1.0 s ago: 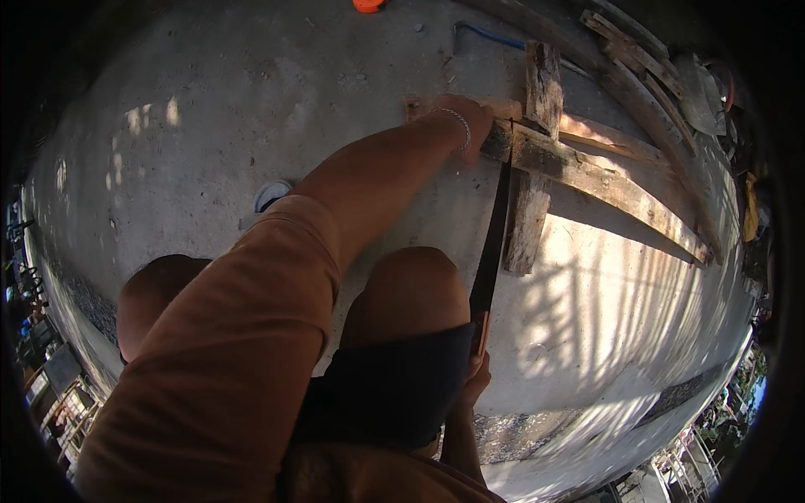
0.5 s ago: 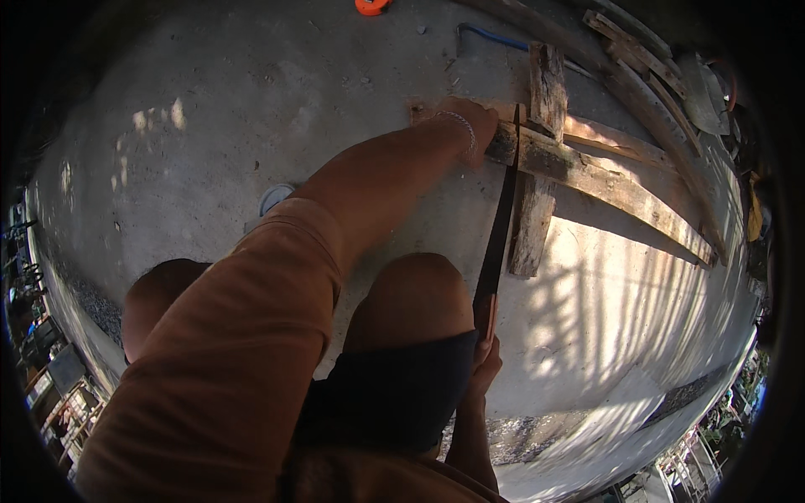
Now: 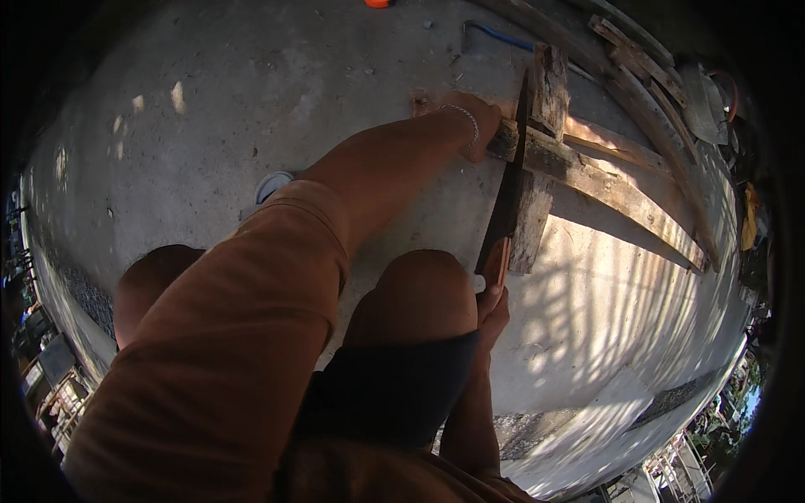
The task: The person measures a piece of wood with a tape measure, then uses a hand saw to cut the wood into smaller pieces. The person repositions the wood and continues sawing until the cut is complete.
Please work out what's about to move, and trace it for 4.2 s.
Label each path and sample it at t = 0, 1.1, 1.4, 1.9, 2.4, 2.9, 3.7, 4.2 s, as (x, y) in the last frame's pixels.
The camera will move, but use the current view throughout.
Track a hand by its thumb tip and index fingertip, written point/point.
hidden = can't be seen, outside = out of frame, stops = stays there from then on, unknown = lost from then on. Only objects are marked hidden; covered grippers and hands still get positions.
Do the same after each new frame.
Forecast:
hand saw with orange handle: (507, 201) (526, 135) (513, 174) (523, 143) (525, 136) (525, 140) (513, 159) (513, 159)
left hand: (467, 152)/(477, 119) (467, 154)/(475, 119) (468, 154)/(479, 119) (465, 149)/(474, 120) (464, 148)/(478, 112) (465, 152)/(479, 115) (460, 153)/(474, 92) (229, 114)/(224, 83)
right hand: (492, 285)/(483, 277) (503, 235)/(489, 237) (504, 255)/(491, 254) (505, 246)/(492, 248) (506, 230)/(489, 235) (504, 229)/(490, 229) (503, 237)/(514, 225) (504, 286)/(520, 289)

